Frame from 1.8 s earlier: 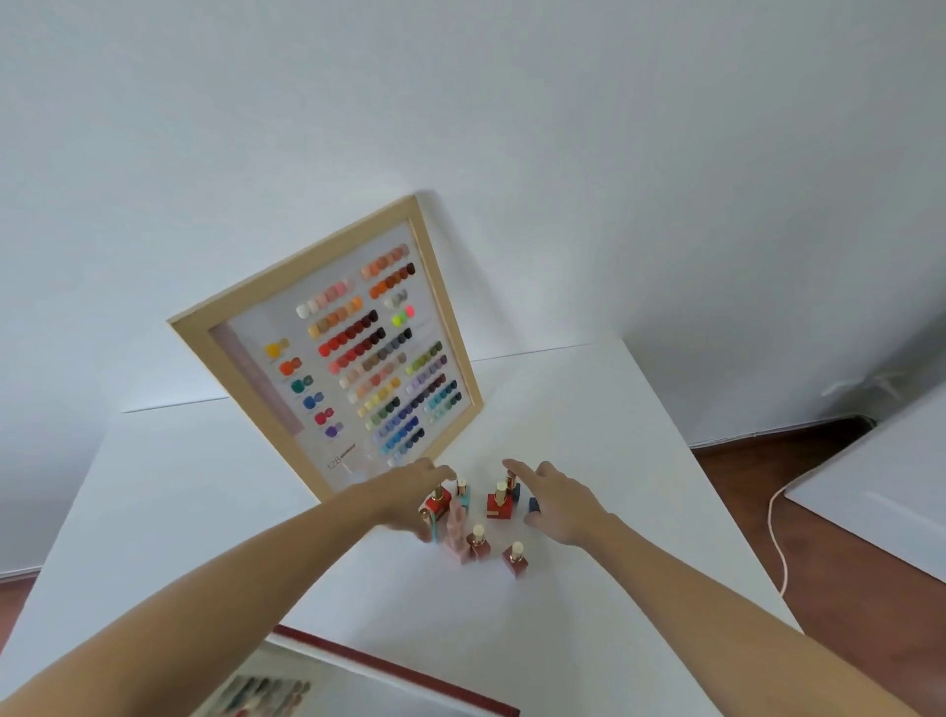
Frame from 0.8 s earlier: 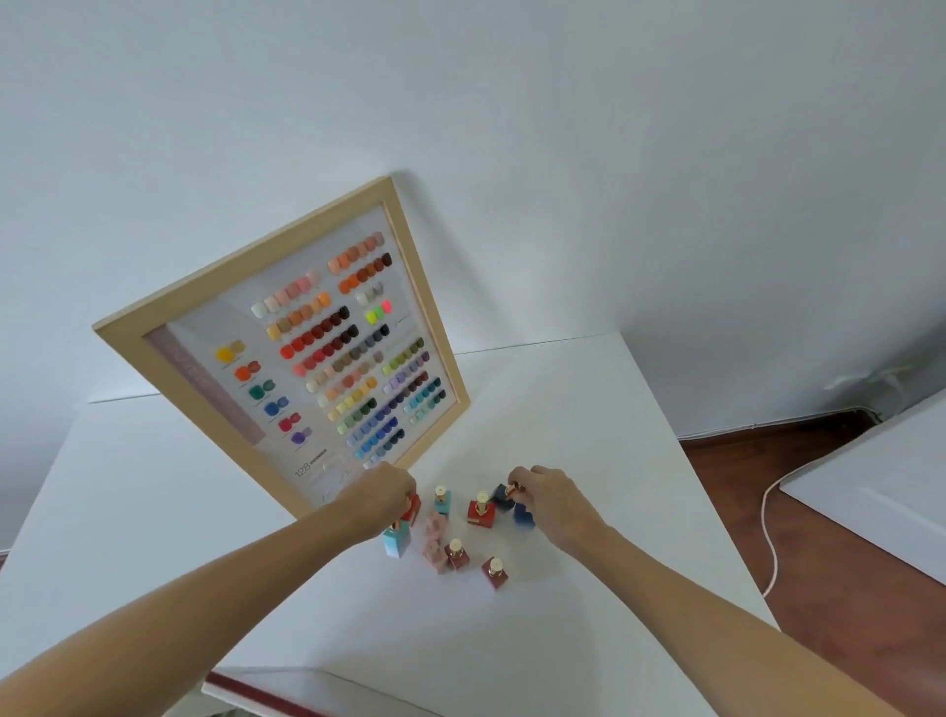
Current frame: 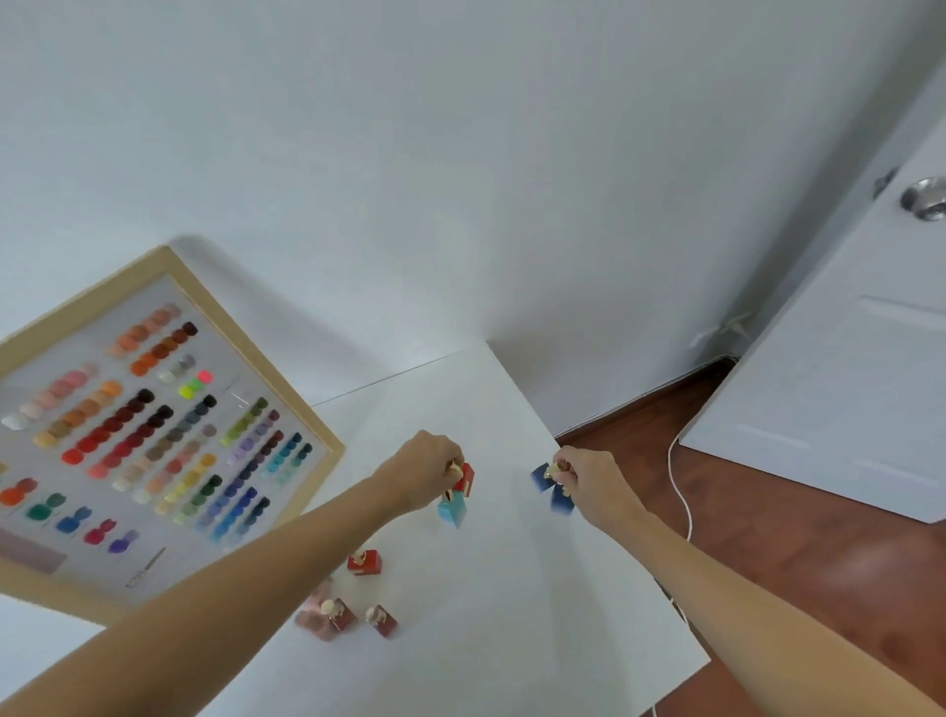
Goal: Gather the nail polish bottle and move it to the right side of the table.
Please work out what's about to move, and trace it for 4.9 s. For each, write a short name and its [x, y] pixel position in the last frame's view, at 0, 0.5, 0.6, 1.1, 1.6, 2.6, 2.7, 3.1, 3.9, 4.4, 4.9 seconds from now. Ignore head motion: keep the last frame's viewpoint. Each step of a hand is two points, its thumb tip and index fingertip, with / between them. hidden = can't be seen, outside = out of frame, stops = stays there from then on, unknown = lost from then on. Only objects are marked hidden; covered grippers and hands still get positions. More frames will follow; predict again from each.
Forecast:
orange-red nail polish bottle: [463, 478] [523, 469] stops
red nail polish bottle: [365, 562] [365, 562] [365, 562] [365, 562] [365, 562] [365, 562] [365, 562] [365, 562] [356, 557] [430, 544] [563, 518]
light blue nail polish bottle: [452, 509] [515, 497] [518, 496] [524, 498] stops
teal nail polish bottle: [318, 562] [318, 562] [318, 562] [318, 562] [318, 562] [318, 562] [318, 562] [318, 565] [334, 558] [378, 524] [504, 527]
dusty rose nail polish bottle: [383, 621] [383, 621] [383, 621] [383, 621] [383, 621] [383, 621] [383, 621] [386, 613] [363, 576] [439, 562] [571, 537]
pale pink nail polish bottle: [316, 596] [316, 596] [316, 596] [316, 596] [316, 596] [316, 596] [316, 596] hidden hidden [360, 556] [490, 553]
left hand: [455, 464]/[458, 467] [516, 454]/[515, 464] [518, 455]/[516, 466] [522, 455]/[522, 468] [528, 469]/[527, 436] [309, 527]/[316, 504] [303, 559]/[309, 525] [321, 585]/[326, 536] [309, 554]/[314, 556] [359, 510]/[365, 512] [492, 512]/[495, 514]
right hand: [566, 474]/[560, 479] [562, 467]/[558, 463] [564, 464]/[560, 465] [562, 464]/[555, 459] [560, 467]/[559, 450] [437, 532]/[423, 523] [423, 554]/[396, 547] [362, 625]/[367, 615] [347, 555]/[348, 547] [440, 540]/[437, 535] [577, 515]/[575, 506]

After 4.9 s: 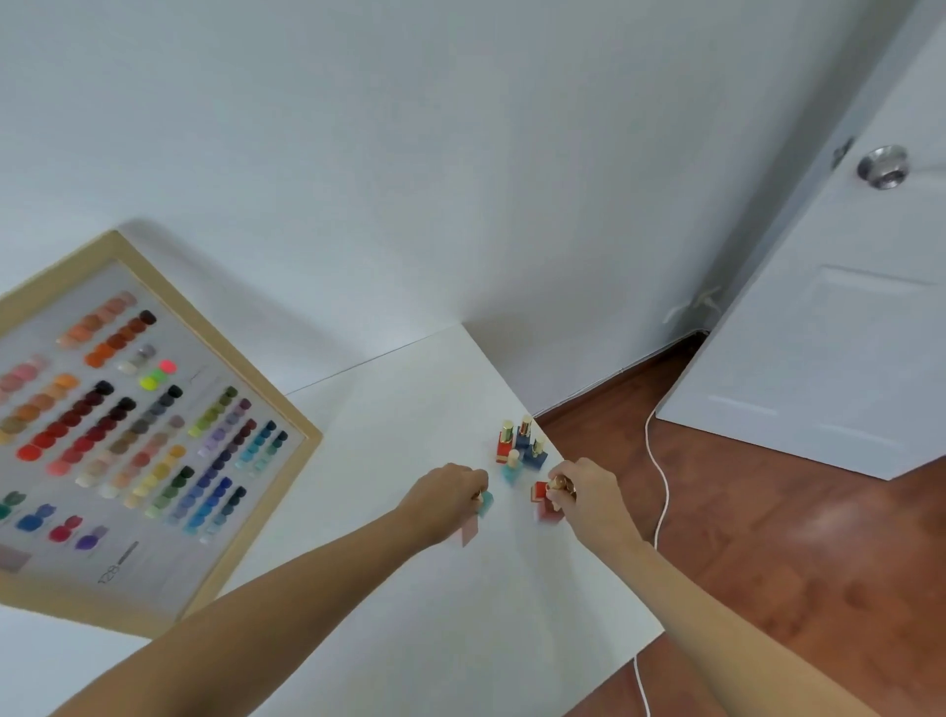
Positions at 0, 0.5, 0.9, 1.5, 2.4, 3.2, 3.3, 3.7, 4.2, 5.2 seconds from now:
red nail polish bottle: [541, 491] [545, 473] [538, 475] stops
teal nail polish bottle: [483, 503] [527, 479] [523, 469] [516, 465] stops
dusty rose nail polish bottle: [548, 509] [555, 487] [548, 487] stops
brownish mauve nail polish bottle: [321, 599] [321, 599] [321, 599] [321, 599] [321, 599] [338, 598] [356, 592] [471, 558] [555, 516] [550, 501]
pale pink nail polish bottle: [470, 528] [518, 509] [512, 500] [511, 488] [511, 489] [511, 489] [511, 489] [511, 489] [511, 489] hidden
pale pink nail polish bottle: [297, 609] [297, 609] [297, 609] [297, 609] [297, 609] [305, 612] [314, 602] [412, 560] [514, 522] [525, 507]
left hand: [470, 489]/[473, 491] [529, 462]/[522, 469] [518, 457]/[518, 459] [516, 477]/[520, 448] [276, 608]/[281, 577] [303, 603]/[268, 601] [314, 592]/[278, 591] [418, 561]/[384, 554] [511, 507]/[498, 517] [530, 490]/[517, 490]
right hand: [553, 487]/[551, 478] [558, 471]/[552, 463] [552, 463]/[544, 458] [545, 477]/[543, 440] [364, 574]/[350, 563] [328, 595]/[335, 595] [348, 590]/[354, 593] [471, 551]/[476, 559] [561, 512]/[562, 512] [551, 499]/[548, 483]

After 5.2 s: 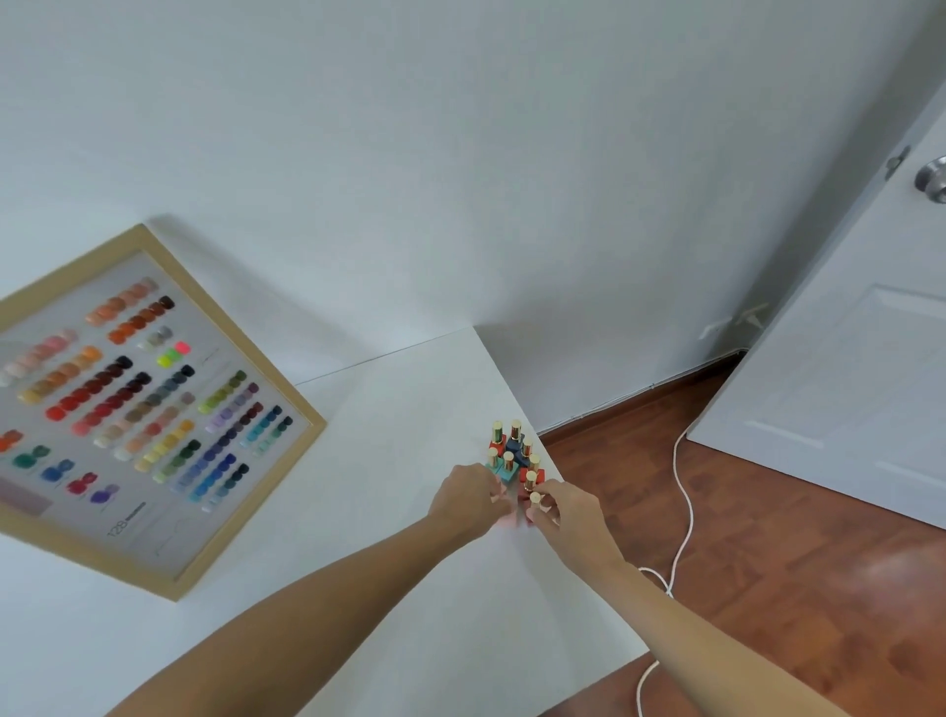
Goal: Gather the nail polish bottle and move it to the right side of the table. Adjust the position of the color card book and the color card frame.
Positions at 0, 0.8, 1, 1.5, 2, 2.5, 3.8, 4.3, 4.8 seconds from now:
wooden color card frame: [126, 414] [126, 414] [126, 414] [126, 414] [126, 414] [126, 414] [126, 414] [126, 414] [103, 424]
left hand: [509, 495]/[499, 494] [153, 575]/[167, 545] outside outside outside outside outside outside outside
right hand: [531, 506]/[532, 490] [280, 560]/[273, 543] [127, 658]/[128, 632] outside outside outside outside [142, 415]/[126, 363] [218, 378]/[203, 313]

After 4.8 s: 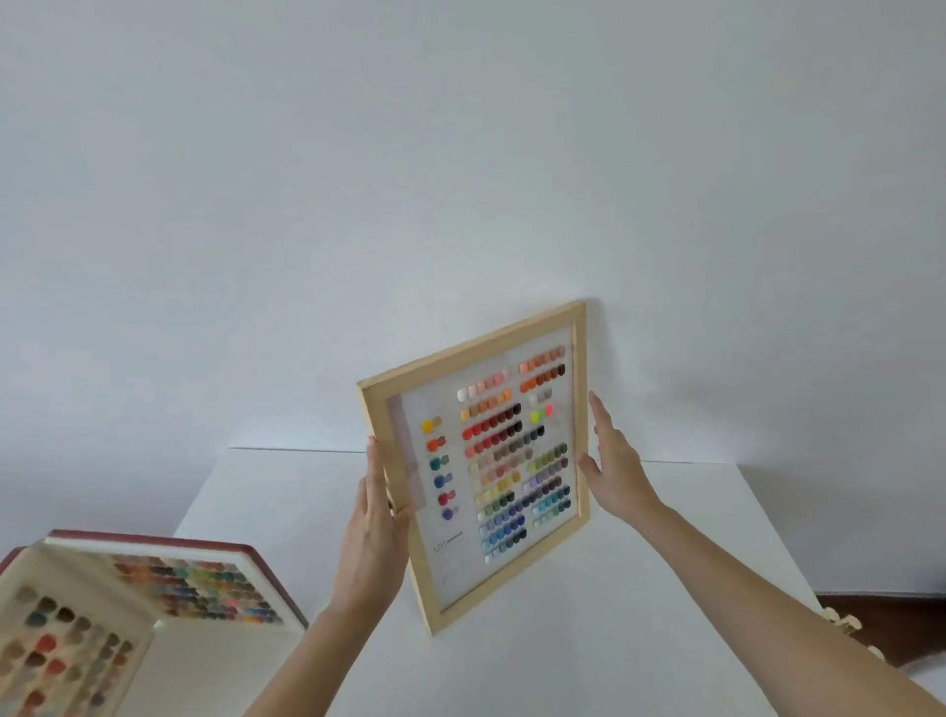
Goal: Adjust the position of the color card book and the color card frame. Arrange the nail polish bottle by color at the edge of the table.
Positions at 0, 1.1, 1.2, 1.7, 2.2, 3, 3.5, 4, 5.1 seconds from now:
wooden color card frame: [485, 461] [509, 415] [508, 412] [515, 405] [498, 396] stops
pair of dark blue nail polish bottles: [842, 648] [842, 648] [842, 648] [842, 648] [842, 648] [842, 648] [842, 648] [851, 655] [823, 578]
light blue nail polish bottle: [796, 660] [796, 660] [796, 660] [796, 660] [796, 660] [796, 660] [796, 660] hidden [764, 606]
teal nail polish bottle: hidden hidden hidden hidden hidden [818, 672] [818, 672] hidden [756, 608]
left hand: [409, 497]/[367, 438] [408, 413]/[398, 345] [411, 407]/[400, 339] [417, 399]/[405, 331] [437, 418]/[423, 355] [676, 602]/[679, 550] [831, 621]/[828, 593] [863, 658]/[838, 635] [755, 586]/[752, 577]
right hand: [577, 453]/[593, 392] [593, 449]/[621, 379] [591, 446]/[619, 377] [594, 439]/[621, 369] [606, 456]/[640, 383] [875, 609]/[860, 587] [881, 655]/[869, 617] [863, 637]/[848, 615] [835, 558]/[822, 555]

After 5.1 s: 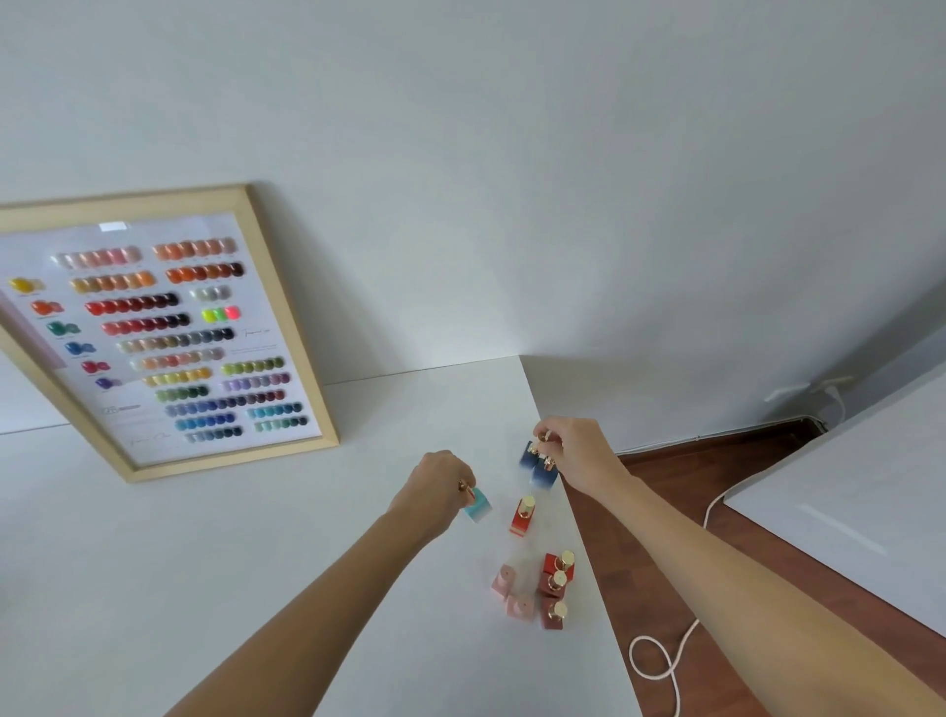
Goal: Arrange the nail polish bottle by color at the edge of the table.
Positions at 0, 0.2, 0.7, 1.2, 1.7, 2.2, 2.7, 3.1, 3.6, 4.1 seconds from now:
pair of dark blue nail polish bottles: [538, 464] [520, 432] [499, 371] [498, 363] stops
orange-red nail polish bottle: [522, 517] [522, 517] [522, 517] [522, 517] [522, 517] [522, 517] [522, 517] [522, 517] [522, 517] [503, 523]
light blue nail polish bottle: [476, 504] [457, 461] [463, 391] [477, 376] [479, 367] [477, 356] stops
teal nail polish bottle: [470, 507] [454, 465] [459, 395] [474, 378] [478, 371] stops
left hand: [463, 488]/[469, 478] [447, 444]/[454, 438] [447, 381]/[455, 381] [458, 364]/[470, 365] [462, 367]/[476, 343] [477, 376]/[476, 377] [480, 381]/[475, 376] [485, 433]/[476, 412] [535, 517]/[543, 490] [498, 504]/[510, 498]
right hand: [550, 442]/[541, 441] [531, 409]/[524, 413] [515, 356]/[510, 361] [506, 348]/[505, 342] [508, 363]/[507, 331] [514, 372]/[503, 369] [511, 375]/[505, 363] [536, 432]/[531, 416] [593, 575]/[564, 562] [573, 545]/[563, 533]

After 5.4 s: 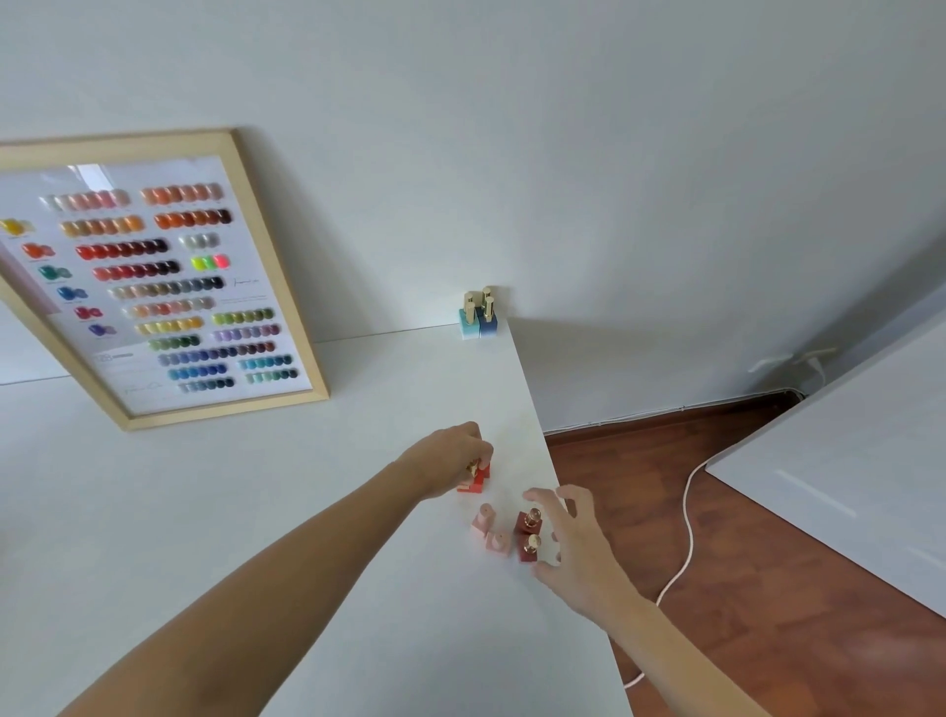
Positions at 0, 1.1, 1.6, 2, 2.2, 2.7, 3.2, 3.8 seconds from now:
orange-red nail polish bottle: [471, 480] [464, 483] [431, 415] [416, 353] [421, 338] [431, 330] [430, 333] [437, 328]
red nail polish bottle: [482, 469] [471, 468] [437, 402] [422, 341] [425, 327] [436, 321] stops
dusty rose nail polish bottle: [529, 523] [524, 524] [494, 411] [450, 338] [447, 327] [450, 322] stops
brownish mauve nail polish bottle: [529, 548] [521, 539] [493, 422] [450, 344] [446, 332] [448, 324] [455, 329] [455, 329]
left hand: [462, 471]/[478, 464] [454, 465]/[466, 462] [424, 398]/[434, 389] [406, 338]/[416, 334] [407, 323]/[418, 321] [422, 322]/[435, 313] [440, 346]/[410, 331] [452, 336]/[442, 338]
right hand: [538, 562]/[521, 503] [530, 531]/[518, 528] [509, 416]/[499, 409] [465, 335]/[454, 330] [460, 324]/[446, 318] [455, 311]/[443, 312] [492, 341]/[502, 309] [488, 334]/[488, 327]

